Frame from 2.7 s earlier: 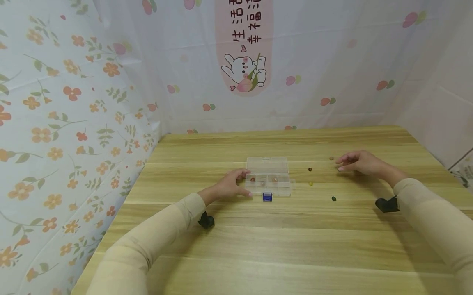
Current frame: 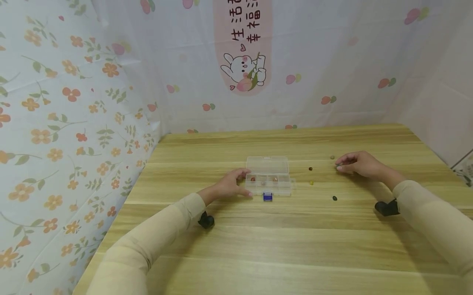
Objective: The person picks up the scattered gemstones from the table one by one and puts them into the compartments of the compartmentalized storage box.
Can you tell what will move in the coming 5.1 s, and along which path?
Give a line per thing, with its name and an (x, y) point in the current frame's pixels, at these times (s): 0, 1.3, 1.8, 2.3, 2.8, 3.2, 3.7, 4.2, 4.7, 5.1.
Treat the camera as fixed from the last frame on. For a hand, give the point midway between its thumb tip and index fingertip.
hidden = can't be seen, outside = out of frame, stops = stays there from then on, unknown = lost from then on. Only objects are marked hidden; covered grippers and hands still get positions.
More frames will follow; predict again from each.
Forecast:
blue-gray gemstone: (338, 166) (308, 164) (296, 167) (289, 172) (285, 175) (284, 176) (281, 181) stops
right hand: (340, 166) (310, 165) (298, 169) (291, 174) (287, 177) (286, 179) (286, 178) (287, 175) (296, 168) (308, 161)

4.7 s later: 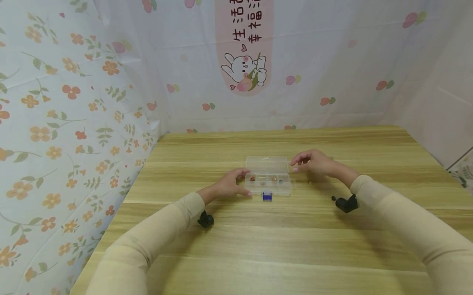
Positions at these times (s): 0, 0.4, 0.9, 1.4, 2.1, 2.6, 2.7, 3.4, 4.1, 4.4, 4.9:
right hand: (296, 168) (308, 161) (324, 153) (333, 151) (336, 154) (333, 157) stops

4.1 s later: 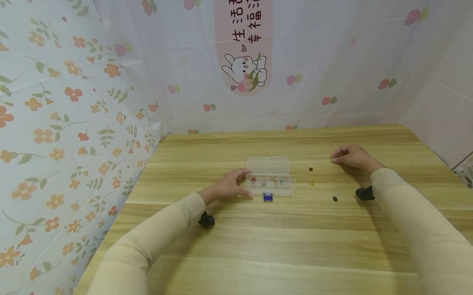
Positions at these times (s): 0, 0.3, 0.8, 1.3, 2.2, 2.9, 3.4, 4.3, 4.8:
pale translucent gemstone: (333, 158) (333, 158) (331, 158) (324, 158) (303, 161) (281, 167) (266, 175) (253, 180) (251, 182)
right hand: (335, 159) (335, 159) (334, 159) (326, 158) (305, 162) (284, 169) (268, 176) (255, 182) (252, 185)

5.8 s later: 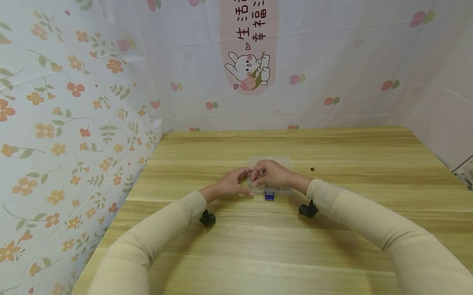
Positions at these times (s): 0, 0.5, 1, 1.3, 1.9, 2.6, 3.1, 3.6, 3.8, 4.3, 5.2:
right hand: (255, 184) (267, 177) (285, 170) (294, 170) (312, 175) (330, 185) (339, 193) (340, 198) stops

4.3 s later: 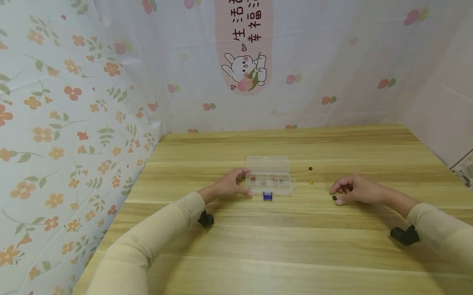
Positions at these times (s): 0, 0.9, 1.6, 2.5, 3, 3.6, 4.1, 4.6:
dark green gemstone: (334, 197) (334, 197) (332, 193) (314, 182) (302, 178) (285, 175) (274, 174) (264, 177)
right hand: (338, 199) (337, 200) (336, 196) (317, 184) (305, 180) (288, 177) (276, 176) (267, 179)

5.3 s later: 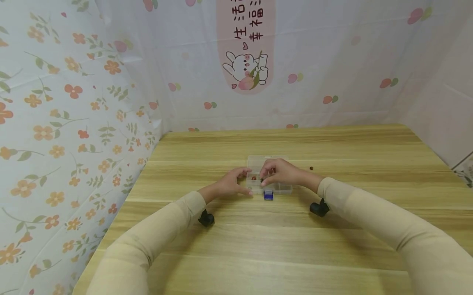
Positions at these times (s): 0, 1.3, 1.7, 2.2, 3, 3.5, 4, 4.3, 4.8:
right hand: (264, 183) (262, 184) (262, 183) (270, 175) (299, 163) (309, 161) (314, 164) (315, 166) (314, 169)

